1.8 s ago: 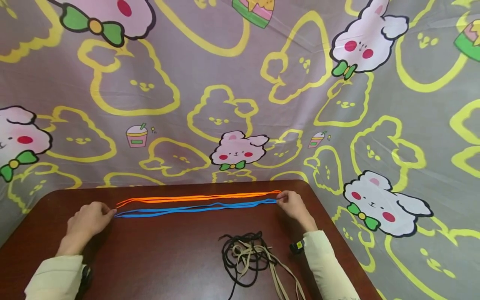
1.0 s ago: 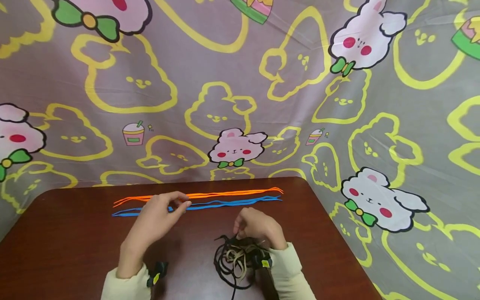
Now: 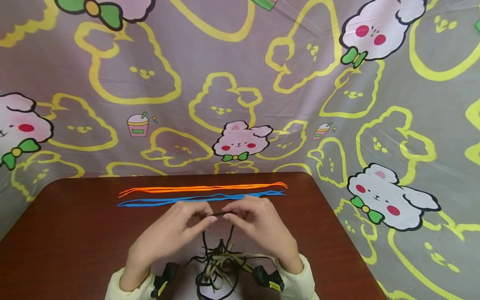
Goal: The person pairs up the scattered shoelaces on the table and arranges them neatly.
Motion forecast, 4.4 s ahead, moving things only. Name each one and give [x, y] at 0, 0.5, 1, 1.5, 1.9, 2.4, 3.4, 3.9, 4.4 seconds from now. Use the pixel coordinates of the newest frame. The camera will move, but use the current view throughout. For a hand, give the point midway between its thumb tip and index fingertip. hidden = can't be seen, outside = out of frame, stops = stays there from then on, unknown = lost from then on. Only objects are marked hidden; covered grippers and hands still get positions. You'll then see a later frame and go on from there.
black shoelace: [219, 214] [225, 212] [228, 209] [223, 205] [219, 197] [208, 189] [218, 185] stops
left hand: [215, 224] [214, 220] [203, 217] [185, 207] [168, 194] [132, 179] [130, 178] [121, 176] [110, 179]
right hand: [222, 216] [236, 216] [253, 212] [258, 216] [264, 210] [271, 208] [294, 195] [301, 193] [310, 194]

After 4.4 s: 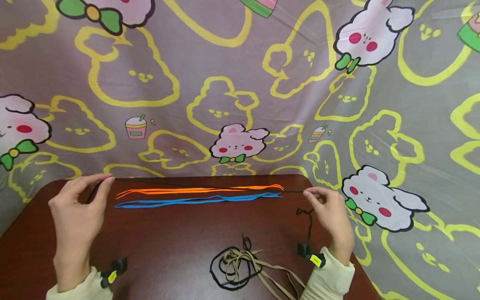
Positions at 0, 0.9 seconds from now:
black shoelace: [214, 187] [193, 203]
left hand: [108, 179] [58, 198]

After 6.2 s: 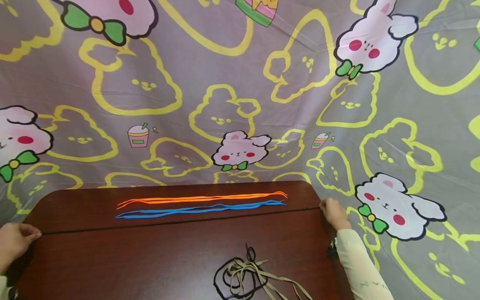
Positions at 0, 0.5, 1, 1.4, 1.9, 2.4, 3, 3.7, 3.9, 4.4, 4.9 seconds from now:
black shoelace: [215, 279] [215, 279] [215, 279] [215, 279] [217, 273] [229, 230] [226, 218] [214, 206] [212, 203] [206, 198] [202, 195]
right hand: [322, 209] [321, 208] [319, 209] [275, 223] [246, 251] [232, 228] [234, 225] [241, 225] [243, 224] [249, 223] [262, 217]

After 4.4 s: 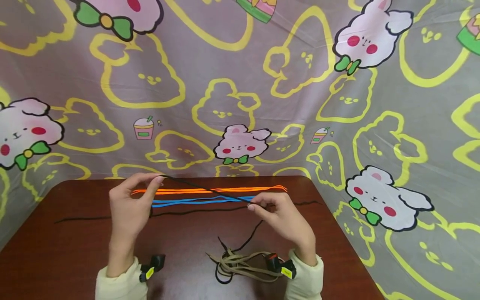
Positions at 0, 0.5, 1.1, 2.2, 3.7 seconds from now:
black shoelace: [208, 189] [204, 186] [203, 185] [205, 184] [196, 193]
left hand: [161, 179] [139, 171] [126, 170] [106, 169] [48, 185]
right hand: [248, 210] [260, 206] [271, 202] [292, 201] [313, 200]

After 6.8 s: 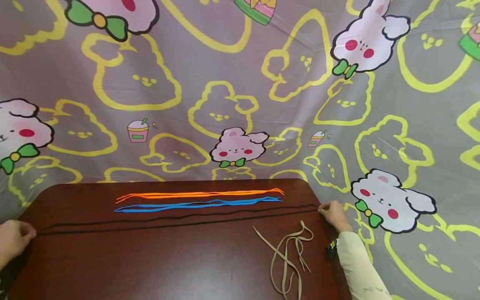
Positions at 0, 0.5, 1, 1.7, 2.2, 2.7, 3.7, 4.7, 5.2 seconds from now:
black shoelace: [193, 225] [195, 217] [192, 218] [207, 228] stops
tan shoelace: [287, 245] [287, 245] [287, 245] [287, 245] [273, 246] [230, 250] [224, 229] [217, 214] [213, 210]
right hand: [320, 212] [320, 210] [318, 210] [299, 226] [271, 248] [228, 251] [239, 236] [251, 221] [257, 216]

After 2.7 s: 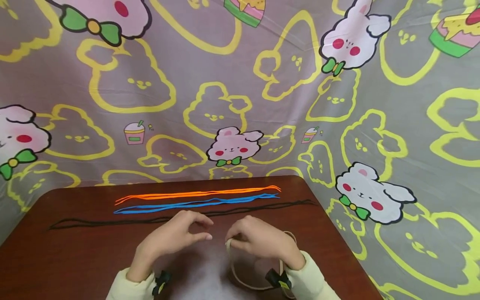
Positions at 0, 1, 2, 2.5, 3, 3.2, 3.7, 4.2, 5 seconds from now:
tan shoelace: [229, 247] [222, 225] [214, 211] [210, 207] [210, 205] [209, 205] [206, 203] [204, 202] [198, 214]
left hand: [213, 233] [208, 232] [178, 213] [163, 209] [153, 209] [147, 207] [136, 206] [128, 207] [110, 223]
right hand: [226, 247] [236, 230] [247, 217] [254, 212] [262, 206] [265, 205] [269, 202] [273, 200] [277, 207]

